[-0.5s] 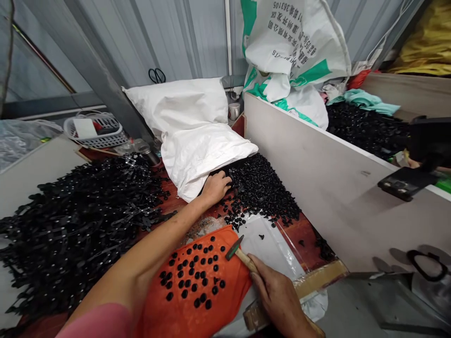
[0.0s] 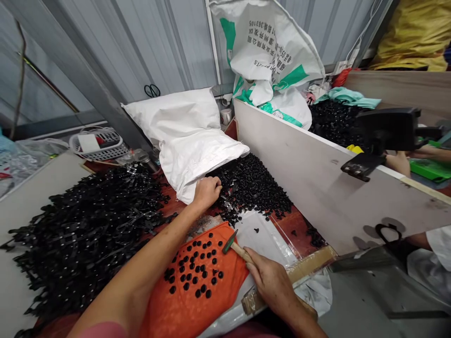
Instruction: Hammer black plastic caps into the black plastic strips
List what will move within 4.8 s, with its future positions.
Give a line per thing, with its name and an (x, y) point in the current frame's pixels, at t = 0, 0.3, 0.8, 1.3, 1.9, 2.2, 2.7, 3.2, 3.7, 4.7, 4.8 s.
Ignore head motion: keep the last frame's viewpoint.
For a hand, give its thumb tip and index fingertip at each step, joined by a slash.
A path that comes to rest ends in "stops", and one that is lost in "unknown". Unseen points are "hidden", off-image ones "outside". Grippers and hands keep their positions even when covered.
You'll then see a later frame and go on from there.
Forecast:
green-headed hammer with wooden handle: (242, 253) (242, 252) (241, 251) (244, 251) (217, 290) (205, 332) (229, 298) (247, 303) (243, 300) (215, 281) (216, 282)
black plastic strip: hidden hidden (209, 176) (194, 235) outside outside outside hidden hidden (179, 316) (179, 318)
left hand: (220, 187)/(220, 186) (218, 180)/(222, 180) (215, 178)/(211, 179) (197, 228)/(201, 223) outside outside (173, 330)/outside (185, 304)/(188, 315) (188, 303)/(191, 315) (177, 306)/(185, 317) (174, 313)/(184, 309)
right hand: (251, 264)/(243, 249) (252, 264)/(243, 249) (252, 263)/(243, 248) (252, 261)/(245, 249) (204, 321)/(212, 312) outside (228, 324)/(224, 312) (258, 317)/(246, 293) (256, 313)/(244, 290) (225, 297)/(215, 272) (221, 304)/(216, 288)

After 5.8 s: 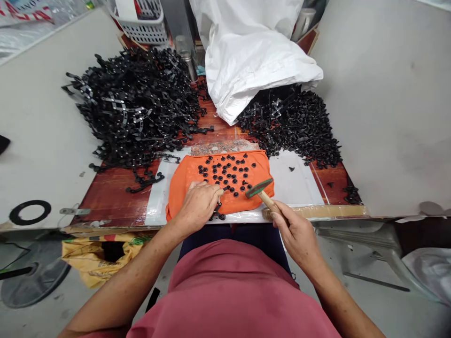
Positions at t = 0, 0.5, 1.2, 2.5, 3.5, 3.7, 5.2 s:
green-headed hammer with wooden handle: (270, 204) (270, 209) (271, 205) (257, 188) (256, 196) (269, 210) (255, 200)
black plastic strip: (218, 206) (222, 204) (222, 204) (221, 201) (229, 222) (224, 208) (229, 208)
left hand: (220, 191)/(215, 204) (223, 191)/(221, 202) (225, 190)/(221, 202) (217, 192)/(221, 181) (227, 209)/(233, 200) (221, 192)/(225, 189) (227, 194)/(230, 192)
right hand: (275, 213)/(269, 202) (275, 219)/(270, 206) (278, 215)/(273, 200) (265, 199)/(258, 182) (249, 213)/(247, 206) (272, 220)/(267, 209) (266, 209)/(261, 191)

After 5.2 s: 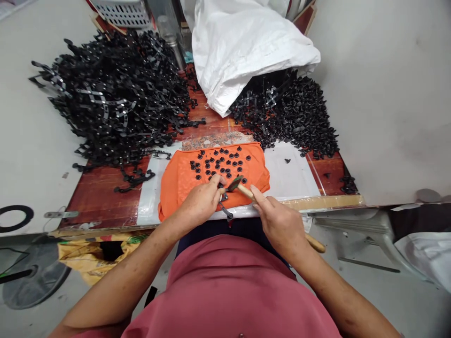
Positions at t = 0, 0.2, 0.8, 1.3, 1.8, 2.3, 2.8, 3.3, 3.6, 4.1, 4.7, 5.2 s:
green-headed hammer with wooden handle: (250, 194) (253, 194) (279, 189) (278, 191) (277, 191) (278, 193) (279, 191) (281, 191) (280, 190) (262, 182) (227, 179) (227, 181)
black plastic strip: (224, 204) (225, 203) (179, 176) hidden hidden hidden hidden hidden hidden hidden hidden hidden
black plastic strip: hidden hidden hidden hidden hidden (291, 88) (198, 181) (194, 192) (198, 192) (200, 190) (206, 181) (204, 181)
left hand: (221, 190)/(225, 187) (222, 190)/(225, 188) (190, 161)/(188, 152) (226, 113)/(225, 117) (290, 118)/(290, 115) (298, 88)/(296, 88) (213, 167)/(212, 172) (197, 180)/(199, 179) (202, 180)/(202, 182) stops
right hand: (262, 204)/(257, 185) (261, 205)/(255, 185) (285, 199)/(282, 185) (285, 201)/(279, 184) (285, 203)/(279, 186) (286, 203)/(280, 188) (287, 200)/(280, 187) (284, 199)/(281, 187) (284, 199)/(281, 186) (269, 195)/(264, 179) (240, 187)/(231, 172) (240, 190)/(230, 173)

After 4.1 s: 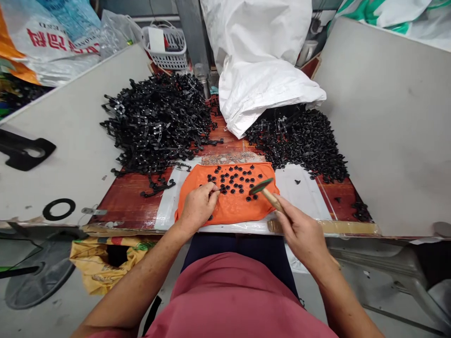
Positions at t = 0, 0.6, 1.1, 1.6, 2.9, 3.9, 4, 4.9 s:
green-headed hammer with wooden handle: (273, 199) (240, 194) (239, 195) (239, 199) (247, 213) (229, 191) (229, 186) (234, 203)
black plastic strip: (214, 202) (220, 194) (219, 194) (218, 204) (211, 201) (211, 200) (211, 202) (208, 206)
left hand: (217, 193)/(219, 195) (217, 194)/(220, 196) (217, 194)/(218, 197) (215, 206)/(210, 196) (207, 193)/(204, 203) (208, 193)/(204, 203) (210, 195)/(206, 204) (205, 190)/(207, 189)
right hand: (279, 213)/(274, 196) (252, 203)/(245, 187) (251, 205)/(243, 189) (230, 214)/(235, 215) (256, 222)/(248, 207) (237, 201)/(228, 184) (234, 195)/(229, 180) (229, 219)/(229, 217)

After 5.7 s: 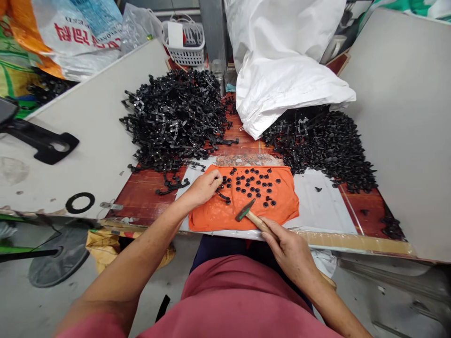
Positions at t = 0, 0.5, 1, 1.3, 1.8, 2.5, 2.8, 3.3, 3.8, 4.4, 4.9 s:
green-headed hammer with wooden handle: (257, 222) (257, 222) (257, 222) (264, 207) (259, 214) (245, 183) (242, 182) (243, 181) (305, 211) stops
black plastic strip: (221, 192) (220, 190) (219, 192) (218, 191) (217, 195) (217, 196) (217, 196) (218, 197) (160, 62) hidden hidden
left hand: (222, 180)/(218, 185) (223, 179)/(219, 181) (221, 181)/(220, 184) (221, 180)/(220, 182) (220, 183)/(218, 186) (217, 185)/(219, 184) (215, 185)/(219, 183) (218, 186)/(220, 181) (168, 68)/(149, 51) (302, 150)/(306, 155) (320, 124)/(322, 119)
right hand: (267, 232)/(260, 220) (266, 231)/(258, 219) (267, 233)/(259, 219) (273, 219)/(266, 204) (267, 225)/(260, 210) (252, 193)/(246, 177) (250, 193)/(243, 176) (252, 193)/(245, 175) (313, 222)/(305, 208) (311, 219)/(299, 204) (312, 218)/(299, 207)

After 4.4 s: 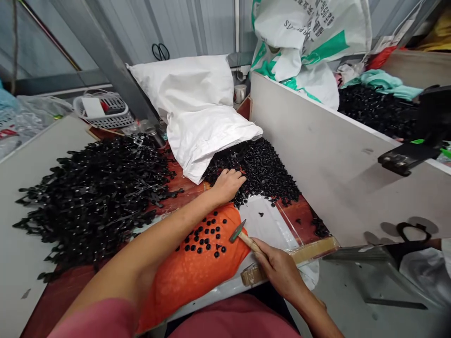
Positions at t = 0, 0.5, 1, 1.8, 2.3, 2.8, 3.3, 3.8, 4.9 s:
green-headed hammer with wooden handle: (249, 242) (249, 243) (256, 243) (201, 241) (201, 239) (235, 241) (239, 240) (239, 240) (188, 234)
black plastic strip: hidden (235, 163) (191, 221) (195, 268) (176, 265) (154, 258) (164, 255) (164, 253) (168, 252)
left hand: (236, 184)/(243, 186) (236, 165)/(237, 160) (196, 222)/(197, 212) (191, 273)/(203, 255) (169, 274)/(184, 254) (154, 237)/(154, 246) (162, 232)/(165, 235) stops
right hand: (257, 252)/(247, 238) (256, 252)/(246, 241) (259, 250)/(253, 239) (198, 262)/(199, 253) (198, 261)/(198, 253) (233, 255)/(234, 243) (236, 253)/(239, 242) (236, 253)/(239, 240) (195, 239)/(189, 228)

